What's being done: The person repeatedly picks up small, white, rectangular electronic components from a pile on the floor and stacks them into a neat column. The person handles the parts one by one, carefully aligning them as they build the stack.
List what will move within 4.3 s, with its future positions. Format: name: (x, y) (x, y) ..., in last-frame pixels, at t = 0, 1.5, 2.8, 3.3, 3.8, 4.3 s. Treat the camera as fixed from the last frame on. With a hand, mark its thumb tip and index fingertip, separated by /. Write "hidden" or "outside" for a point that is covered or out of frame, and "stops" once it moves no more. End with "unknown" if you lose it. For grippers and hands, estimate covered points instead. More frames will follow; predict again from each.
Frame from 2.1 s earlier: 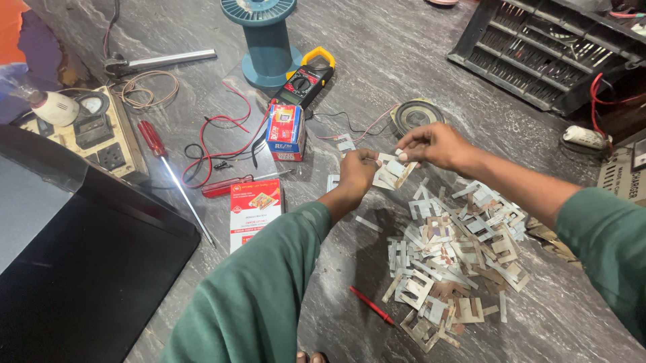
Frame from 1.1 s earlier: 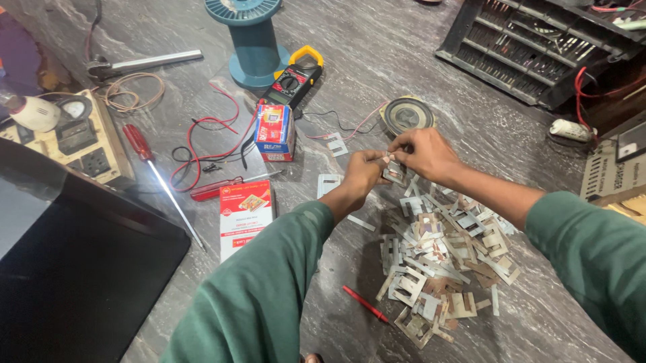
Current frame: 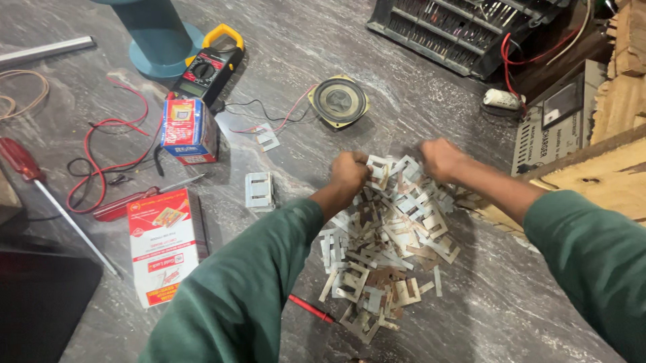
small bundle of E-shaped metal laminations: (378, 171) (315, 167) (324, 145) (319, 151) (307, 171) (302, 177)
left hand: (371, 168)/(376, 164) (303, 165)/(306, 159) (314, 169)/(319, 137) (310, 155)/(313, 145) (294, 169)/(296, 164) (289, 170)/(292, 158)
right hand: (421, 161)/(418, 159) (329, 168)/(329, 170) (329, 146)/(326, 152) (330, 169)/(331, 166) (348, 196)/(336, 183) (319, 153)/(323, 145)

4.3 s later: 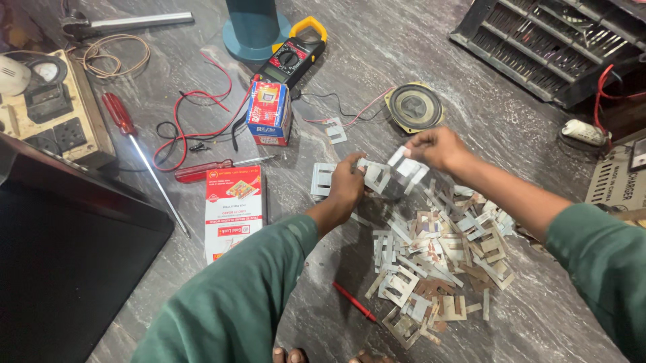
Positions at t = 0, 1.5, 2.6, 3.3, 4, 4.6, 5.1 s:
small bundle of E-shaped metal laminations: (374, 175) (357, 173) (363, 192) (343, 162) (359, 160) (350, 162) (354, 162)
single white E-shaped lamination: (335, 130) (335, 130) (337, 143) hidden hidden hidden hidden
left hand: (364, 166)/(368, 156) (344, 172)/(351, 161) (350, 180)/(355, 173) (332, 156)/(341, 151) (343, 143)/(356, 148) (350, 167)/(353, 165) (351, 168)/(351, 166)
right hand: (401, 155)/(404, 148) (402, 184)/(404, 180) (325, 150)/(331, 133) (354, 175)/(350, 154) (363, 174)/(353, 151) (364, 165)/(351, 159) (365, 161)/(355, 160)

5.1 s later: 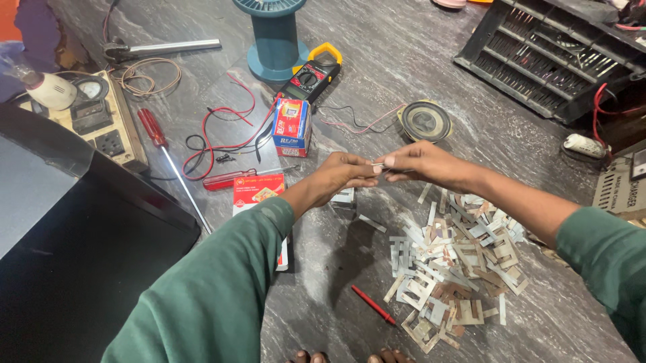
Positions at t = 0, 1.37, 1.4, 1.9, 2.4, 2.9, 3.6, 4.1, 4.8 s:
small bundle of E-shaped metal laminations: (378, 165) (372, 173) (372, 173) (377, 181) (383, 186) (386, 186) (384, 184) (385, 185) (375, 165)
left hand: (375, 170)/(373, 170) (362, 171)/(362, 165) (362, 171)/(361, 165) (374, 181)/(374, 171) (379, 190)/(378, 180) (382, 187)/(384, 175) (385, 192)/(378, 183) (386, 193)/(378, 189) (363, 175)/(368, 165)
right hand: (389, 163)/(378, 163) (380, 189)/(378, 161) (380, 190)/(378, 161) (380, 199)/(379, 175) (386, 198)/(380, 175) (389, 200)/(380, 171) (391, 199)/(380, 169) (388, 200)/(379, 178) (372, 164)/(375, 174)

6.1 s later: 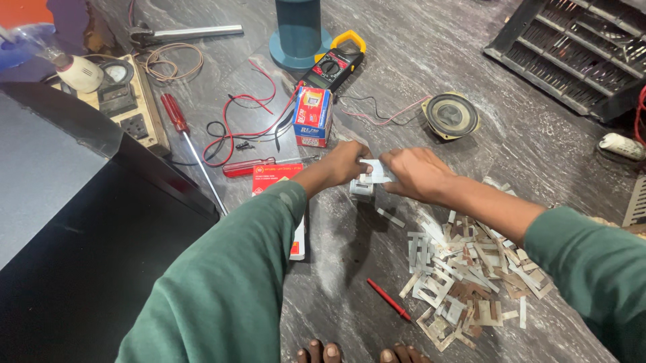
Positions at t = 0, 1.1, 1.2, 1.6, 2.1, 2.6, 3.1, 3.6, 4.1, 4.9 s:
small bundle of E-shaped metal laminations: (376, 171) (366, 168) (366, 167) (363, 169) (363, 171) (361, 177) (360, 176) (362, 175) (367, 173) (367, 171)
left hand: (369, 170)/(368, 166) (358, 193)/(359, 157) (362, 190)/(359, 154) (359, 186)/(356, 163) (359, 193)/(356, 162) (358, 193)/(352, 164) (362, 194)/(354, 153) (373, 192)/(361, 171) (358, 191)/(354, 173) (363, 192)/(355, 171)
right hand: (387, 188)/(386, 164) (359, 182)/(380, 177) (358, 181)/(380, 177) (355, 183)/(375, 179) (355, 186)/(373, 183) (368, 204)/(363, 157) (366, 197)/(366, 159) (369, 196)/(372, 168) (380, 197)/(374, 158) (378, 192)/(363, 166)

